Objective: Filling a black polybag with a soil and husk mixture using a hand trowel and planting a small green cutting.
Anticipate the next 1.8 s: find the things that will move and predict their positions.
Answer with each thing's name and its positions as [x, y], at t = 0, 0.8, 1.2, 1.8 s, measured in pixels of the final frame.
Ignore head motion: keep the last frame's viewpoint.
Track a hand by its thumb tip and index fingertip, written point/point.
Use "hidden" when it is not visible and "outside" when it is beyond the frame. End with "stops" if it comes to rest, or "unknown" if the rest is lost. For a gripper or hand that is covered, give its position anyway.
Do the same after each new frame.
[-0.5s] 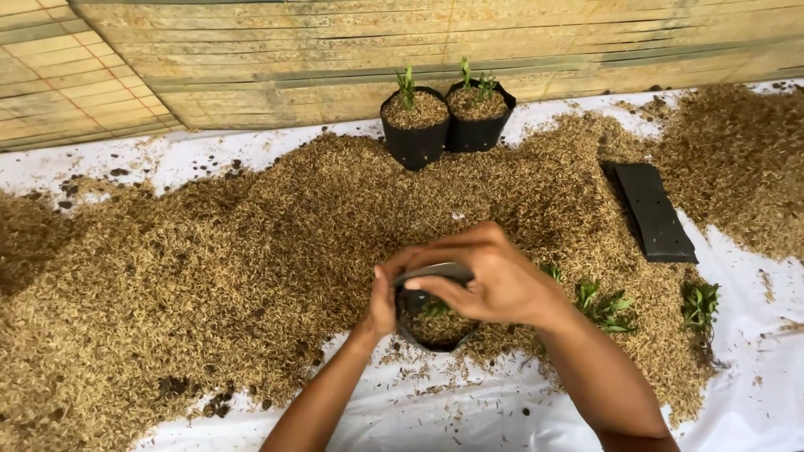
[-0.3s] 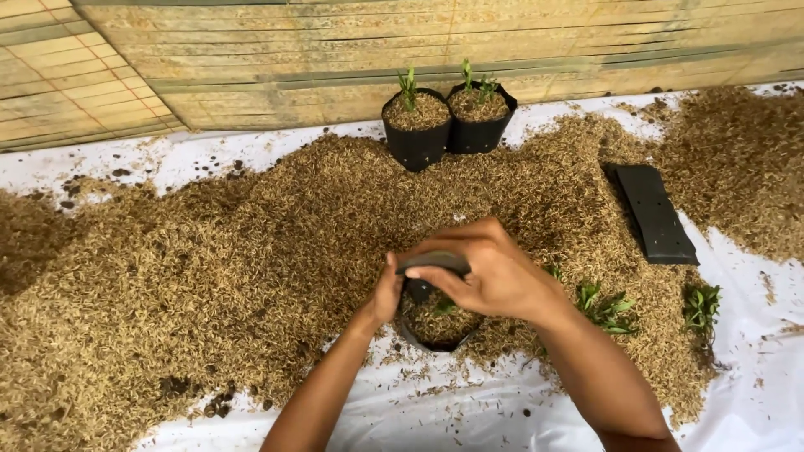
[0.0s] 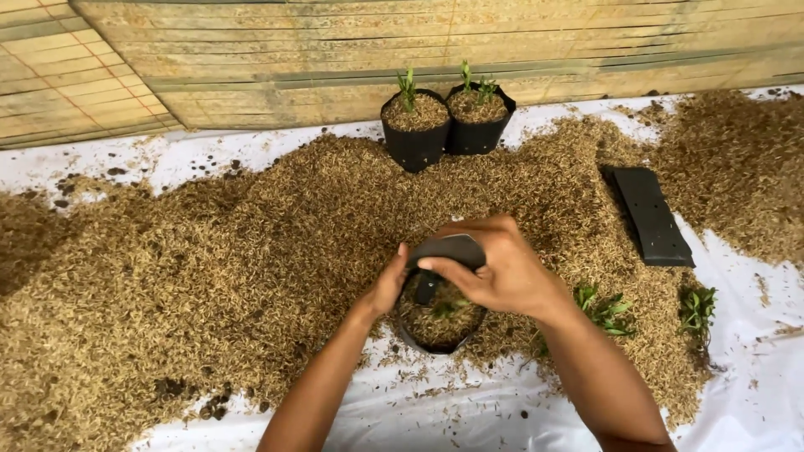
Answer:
dark grey hand trowel: [440, 257] [451, 256] [453, 265] [472, 255]
left hand: [412, 237]/[451, 247] [419, 232]/[462, 247] [416, 237]/[459, 262] [422, 234]/[459, 259]
right hand: [429, 261]/[423, 260] [443, 253]/[436, 251] [442, 265]/[434, 264] [460, 252]/[455, 255]

